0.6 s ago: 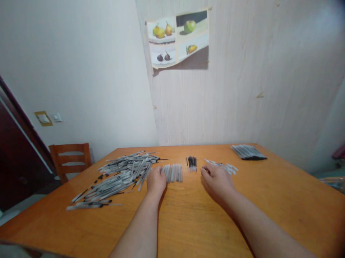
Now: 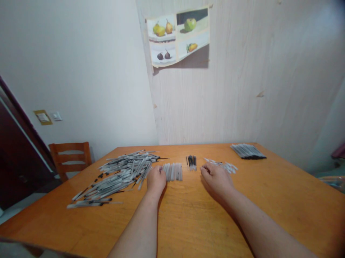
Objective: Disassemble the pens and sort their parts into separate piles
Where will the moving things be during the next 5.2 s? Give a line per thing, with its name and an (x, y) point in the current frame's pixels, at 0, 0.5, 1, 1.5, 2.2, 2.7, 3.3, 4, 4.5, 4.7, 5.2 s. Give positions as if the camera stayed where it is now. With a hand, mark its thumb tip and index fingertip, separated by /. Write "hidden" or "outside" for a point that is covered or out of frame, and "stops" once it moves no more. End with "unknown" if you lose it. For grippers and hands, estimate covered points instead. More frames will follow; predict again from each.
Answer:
translucent pen: hidden hidden hidden hidden hidden hidden hidden (158, 155) (197, 152) (203, 152) (187, 159)
left hand: (161, 172)/(164, 171) (161, 170)/(163, 170) (161, 169)/(162, 168) (151, 170)/(152, 169) (134, 180)/(134, 179) (135, 179)/(133, 178) (136, 178)/(134, 179) (154, 166)/(155, 169) (197, 162)/(195, 170) (203, 164)/(200, 170) (191, 161)/(194, 165)
right hand: (204, 169)/(203, 174) (202, 172)/(203, 178) (196, 182)/(201, 189) (196, 185)/(201, 191) (195, 185)/(201, 191) (194, 185)/(201, 191) (195, 184)/(200, 190) (194, 181)/(199, 188) (199, 162)/(197, 169) (200, 162)/(199, 168) (194, 169)/(192, 175)

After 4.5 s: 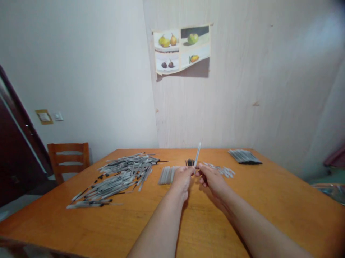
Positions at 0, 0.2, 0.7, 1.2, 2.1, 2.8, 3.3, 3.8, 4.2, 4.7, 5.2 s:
translucent pen: (197, 156) (202, 156) (188, 162) (183, 161) (180, 161) (181, 162) (180, 162) (178, 165) (174, 164) stops
black pen tip: hidden hidden (195, 177) (194, 174) (192, 173) (193, 175) (194, 175) (197, 175) (215, 167) (216, 174) (217, 172)
left hand: (197, 165)/(195, 173) (202, 167)/(200, 174) (191, 165)/(194, 168) (187, 163)/(187, 165) (186, 163)/(185, 166) (187, 163)/(186, 166) (186, 163)/(186, 167) (183, 164)/(183, 167) (180, 163)/(179, 167) stops
right hand: (199, 166)/(197, 172) (200, 166)/(199, 172) (194, 172)/(192, 178) (194, 173)/(192, 180) (194, 171)/(191, 178) (191, 177)/(194, 179) (193, 174)/(194, 179) (197, 178)/(199, 178) (213, 167)/(216, 170) (217, 176)/(218, 178) (218, 177)/(218, 179)

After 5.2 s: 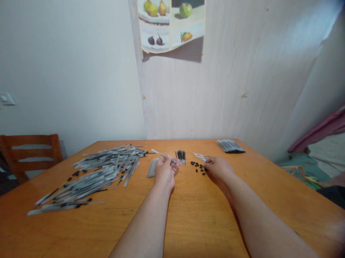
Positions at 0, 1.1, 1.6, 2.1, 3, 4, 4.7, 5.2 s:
translucent pen: (164, 156) (157, 154) (148, 155) (154, 155) (154, 155) (175, 163) (165, 163) (171, 163)
black ink refill: hidden (179, 163) (191, 160) (187, 156) (184, 157) hidden hidden hidden
left hand: (170, 154)/(170, 158) (163, 153)/(164, 156) (154, 153)/(155, 155) (157, 153)/(159, 155) (160, 152)/(162, 155) (166, 149)/(171, 150) (158, 153)/(162, 154) (155, 154)/(158, 153)
right hand: (207, 166)/(207, 168) (190, 168)/(192, 172) (200, 165)/(202, 169) (192, 159)/(195, 163) (186, 161)/(189, 165) (177, 163)/(175, 172) (167, 170)/(170, 178) (175, 169)/(176, 177)

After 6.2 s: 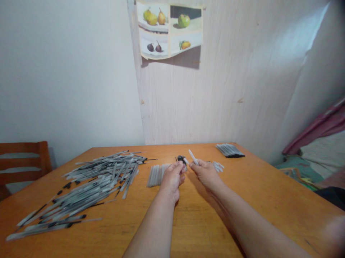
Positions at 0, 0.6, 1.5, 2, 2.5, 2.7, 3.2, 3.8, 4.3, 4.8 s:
translucent pen: (194, 159) (212, 159) (214, 156) (189, 163) (172, 171) (169, 172) (166, 173) (172, 174) stops
clear pen cap: (186, 162) (214, 166) hidden hidden hidden hidden hidden hidden hidden hidden
left hand: (183, 162)/(183, 164) (156, 161)/(157, 162) (151, 161)/(152, 162) (147, 162)/(148, 162) (145, 162)/(146, 162) (145, 162)/(146, 162) (146, 162)/(145, 162) (146, 162)/(146, 162) (147, 162)/(148, 162) (152, 164)/(152, 164)
right hand: (190, 164)/(191, 169) (215, 164)/(216, 168) (216, 158)/(219, 160) (194, 166)/(195, 173) (174, 173)/(175, 177) (170, 172)/(171, 176) (168, 173)/(168, 175) (173, 170)/(174, 175) (180, 185)/(186, 191) (179, 191)/(184, 196)

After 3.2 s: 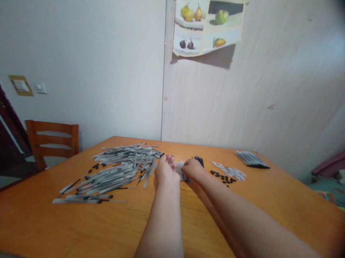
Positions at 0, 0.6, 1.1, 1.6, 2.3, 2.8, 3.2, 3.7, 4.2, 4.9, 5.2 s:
translucent pen with black tip: hidden hidden hidden hidden hidden hidden hidden hidden (164, 146) (210, 152) (198, 161)
left hand: (167, 155)/(166, 156) (167, 156)/(167, 156) (168, 156)/(168, 156) (173, 159)/(172, 159) (163, 152)/(164, 153) (142, 164)/(140, 166) (138, 169)/(139, 169) (136, 170)/(134, 169) (162, 154)/(161, 158) (213, 163)/(208, 169) (202, 160)/(204, 162)
right hand: (184, 171)/(185, 173) (191, 168)/(192, 173) (200, 184)/(206, 191) (198, 190)/(203, 196) (198, 192)/(202, 198) (197, 193)/(202, 199) (197, 194)/(202, 200) (197, 194)/(202, 200) (197, 194)/(201, 200) (211, 168)/(207, 174) (204, 176)/(201, 181)

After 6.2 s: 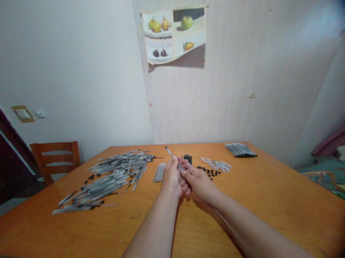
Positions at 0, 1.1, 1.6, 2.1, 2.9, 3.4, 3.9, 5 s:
translucent pen with black tip: (174, 158) (168, 161) (169, 161) (174, 160) (194, 160) (182, 160) stops
clear pen cap: (183, 171) hidden (231, 168) stops
left hand: (176, 156)/(180, 160) (170, 158)/(171, 160) (171, 158)/(173, 159) (178, 160)/(179, 160) (192, 167)/(185, 158) (187, 159)/(189, 161) (186, 158)/(186, 161) (185, 159)/(185, 163)

